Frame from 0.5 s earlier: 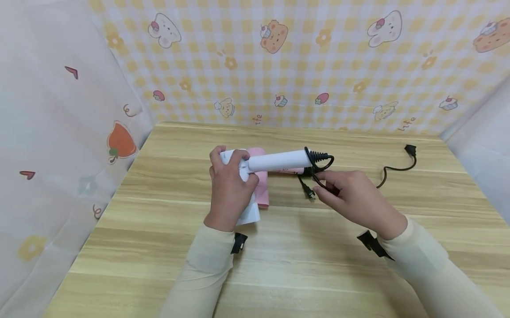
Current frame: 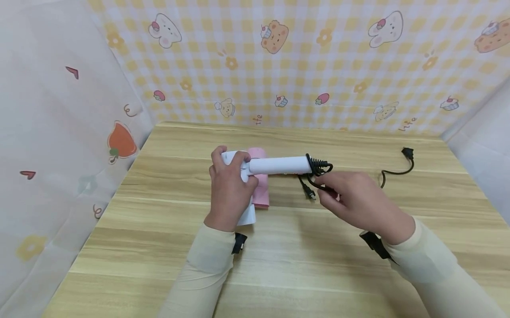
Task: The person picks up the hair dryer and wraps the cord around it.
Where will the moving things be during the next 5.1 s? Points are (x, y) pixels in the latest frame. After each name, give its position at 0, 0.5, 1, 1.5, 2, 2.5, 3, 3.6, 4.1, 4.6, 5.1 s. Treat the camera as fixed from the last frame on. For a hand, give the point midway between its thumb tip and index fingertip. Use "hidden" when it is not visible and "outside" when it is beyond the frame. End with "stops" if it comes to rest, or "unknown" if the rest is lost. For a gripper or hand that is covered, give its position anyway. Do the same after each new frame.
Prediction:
white hair dryer with black cord: (257, 166) (259, 167) (262, 169) (264, 171) (266, 170) (267, 167) (267, 167) (262, 165) (263, 166) (266, 167) (270, 169)
left hand: (249, 170) (252, 171) (255, 171) (257, 173) (259, 172) (259, 170) (259, 170) (255, 169) (255, 169) (258, 170) (261, 172)
right hand: (316, 190) (316, 178) (320, 160) (319, 159) (317, 163) (317, 176) (320, 186) (320, 196) (332, 186) (328, 162) (326, 154)

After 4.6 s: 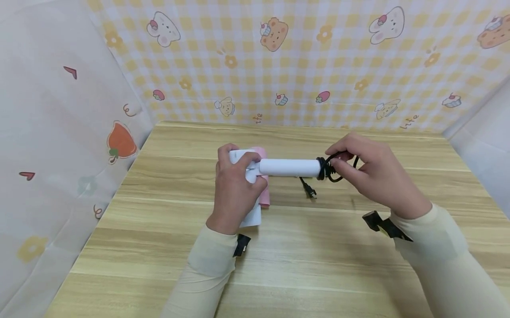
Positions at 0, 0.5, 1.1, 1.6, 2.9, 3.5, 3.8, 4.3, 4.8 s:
right hand: (329, 161) (326, 153) (322, 162) (318, 176) (335, 182) (327, 152) (324, 153) (319, 161) (318, 174)

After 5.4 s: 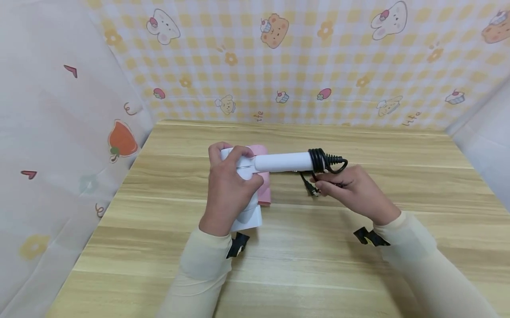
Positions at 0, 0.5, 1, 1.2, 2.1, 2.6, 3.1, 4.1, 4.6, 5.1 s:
white hair dryer with black cord: (261, 163) (263, 163) (267, 166) (266, 167) (271, 169) (272, 169) (267, 164) (265, 165) (272, 169) (274, 171)
left hand: (252, 168) (253, 169) (258, 169) (257, 169) (260, 172) (261, 173) (258, 169) (257, 170) (261, 173) (262, 175)
right hand: (314, 187) (324, 186) (325, 175) (326, 167) (322, 151) (317, 159) (316, 177) (329, 182) (324, 156) (320, 153)

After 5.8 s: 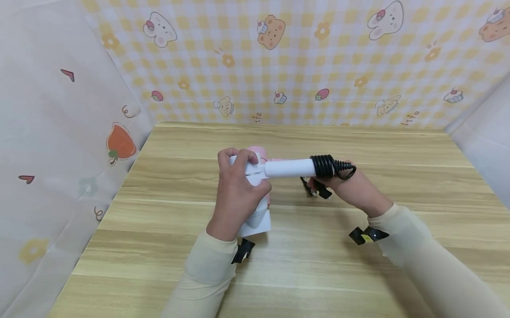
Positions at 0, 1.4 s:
white hair dryer with black cord: (271, 170) (300, 177)
left hand: (258, 175) (293, 172)
right hand: (309, 174) (331, 198)

